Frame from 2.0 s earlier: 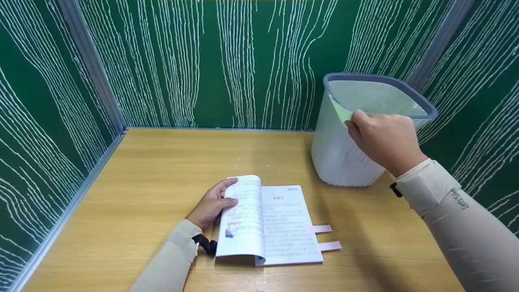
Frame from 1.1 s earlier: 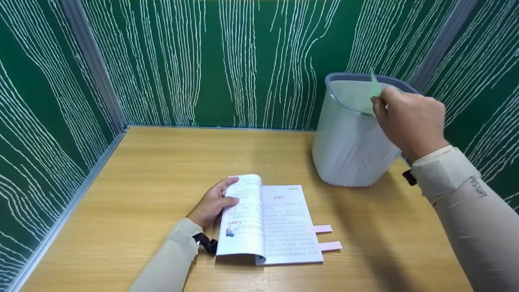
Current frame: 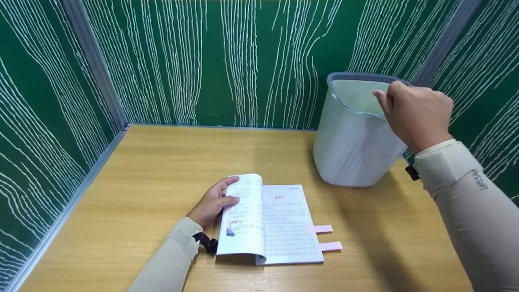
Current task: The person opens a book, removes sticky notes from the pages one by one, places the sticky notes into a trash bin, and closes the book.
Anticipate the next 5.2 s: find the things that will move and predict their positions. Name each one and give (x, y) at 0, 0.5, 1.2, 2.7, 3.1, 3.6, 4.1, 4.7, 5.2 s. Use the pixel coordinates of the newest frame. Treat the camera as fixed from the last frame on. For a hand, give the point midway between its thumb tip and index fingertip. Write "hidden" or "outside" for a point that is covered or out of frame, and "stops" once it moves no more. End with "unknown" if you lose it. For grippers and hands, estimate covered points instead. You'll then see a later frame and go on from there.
right hand: (395, 102) (393, 99) (393, 110) (349, 173) (340, 194) (327, 216) (326, 226) (330, 224) (337, 219)

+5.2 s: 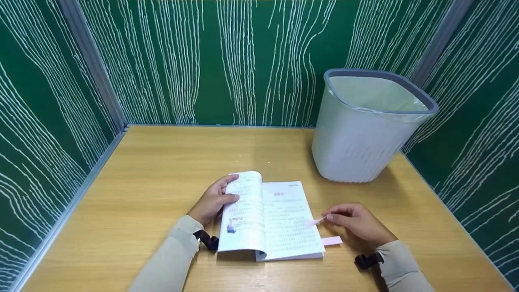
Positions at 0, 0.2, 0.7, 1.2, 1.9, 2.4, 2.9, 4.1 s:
pink sticky strip: (317, 221) (316, 221) (320, 216) (321, 212) (336, 170) (346, 143) (358, 125) (377, 88)
right hand: (336, 215) (336, 213) (339, 211) (344, 206) (362, 165) (374, 143) (385, 124) (410, 84)

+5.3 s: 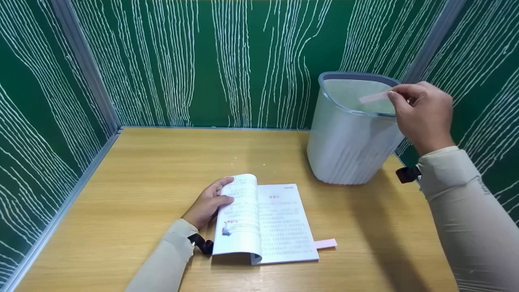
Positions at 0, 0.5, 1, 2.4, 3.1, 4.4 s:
right hand: (400, 88) (404, 88) (360, 160) (328, 236) (315, 231) (315, 243)

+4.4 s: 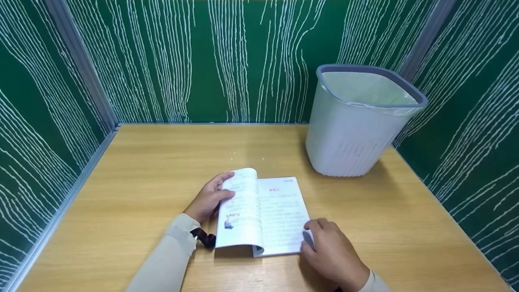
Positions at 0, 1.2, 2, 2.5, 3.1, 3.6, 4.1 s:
right hand: (316, 234) (327, 222) (321, 227) (281, 240) (291, 233) stops

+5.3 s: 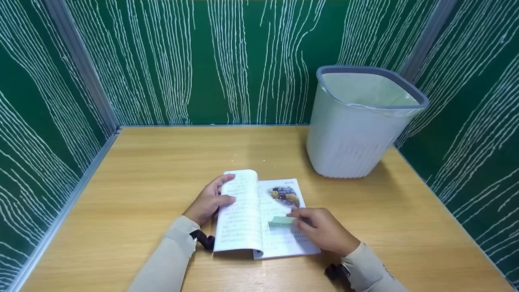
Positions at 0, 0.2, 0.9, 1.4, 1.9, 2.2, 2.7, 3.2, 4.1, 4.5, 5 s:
green sticky note: (281, 221) (282, 217) (289, 206) (302, 195) (311, 180) (312, 164) (319, 146) (330, 131) (351, 90) (360, 85) (358, 94)
right hand: (300, 218) (302, 218) (312, 208) (322, 198) (331, 180) (332, 165) (340, 147) (350, 133) (368, 91) (374, 88) (376, 86)

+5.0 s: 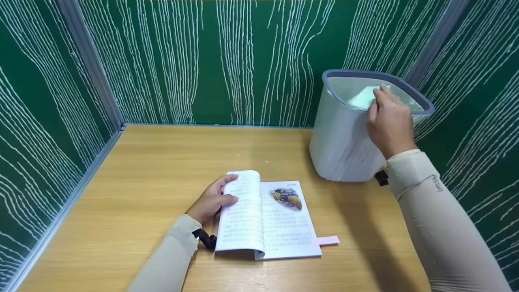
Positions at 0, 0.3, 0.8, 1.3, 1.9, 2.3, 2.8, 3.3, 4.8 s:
right hand: (382, 91) (383, 93) (390, 89) (394, 90) (382, 93) (384, 95) (381, 108) (334, 191) (330, 239)

